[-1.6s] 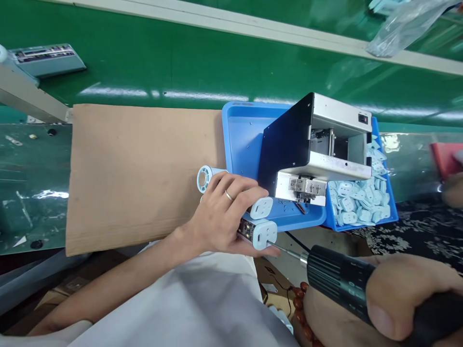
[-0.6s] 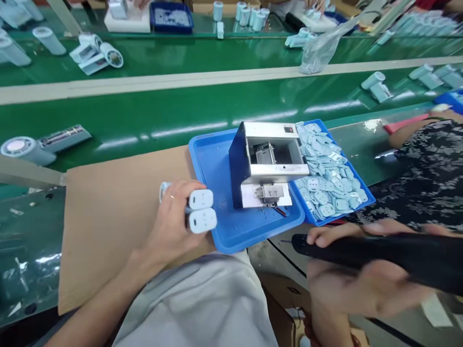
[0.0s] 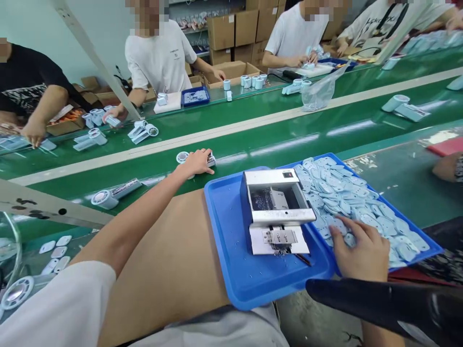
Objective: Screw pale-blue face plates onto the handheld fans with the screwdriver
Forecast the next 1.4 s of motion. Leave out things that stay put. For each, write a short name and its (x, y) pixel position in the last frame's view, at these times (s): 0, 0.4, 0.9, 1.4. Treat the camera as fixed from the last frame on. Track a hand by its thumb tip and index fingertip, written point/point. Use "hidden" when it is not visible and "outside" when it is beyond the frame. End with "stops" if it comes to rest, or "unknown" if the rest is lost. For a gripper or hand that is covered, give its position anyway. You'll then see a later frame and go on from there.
pair of pale-blue handheld fans: (197, 160) (206, 164) stops
pale-blue handheld fan: (116, 195) (116, 195) (155, 232) (210, 284)
pale-blue face plate: hidden hidden outside (233, 318)
left hand: (215, 165)/(211, 155) (192, 151)/(186, 152) unknown
right hand: (329, 224)/(336, 217) (342, 224)/(348, 225) outside/(411, 322) (235, 318)/(249, 294)

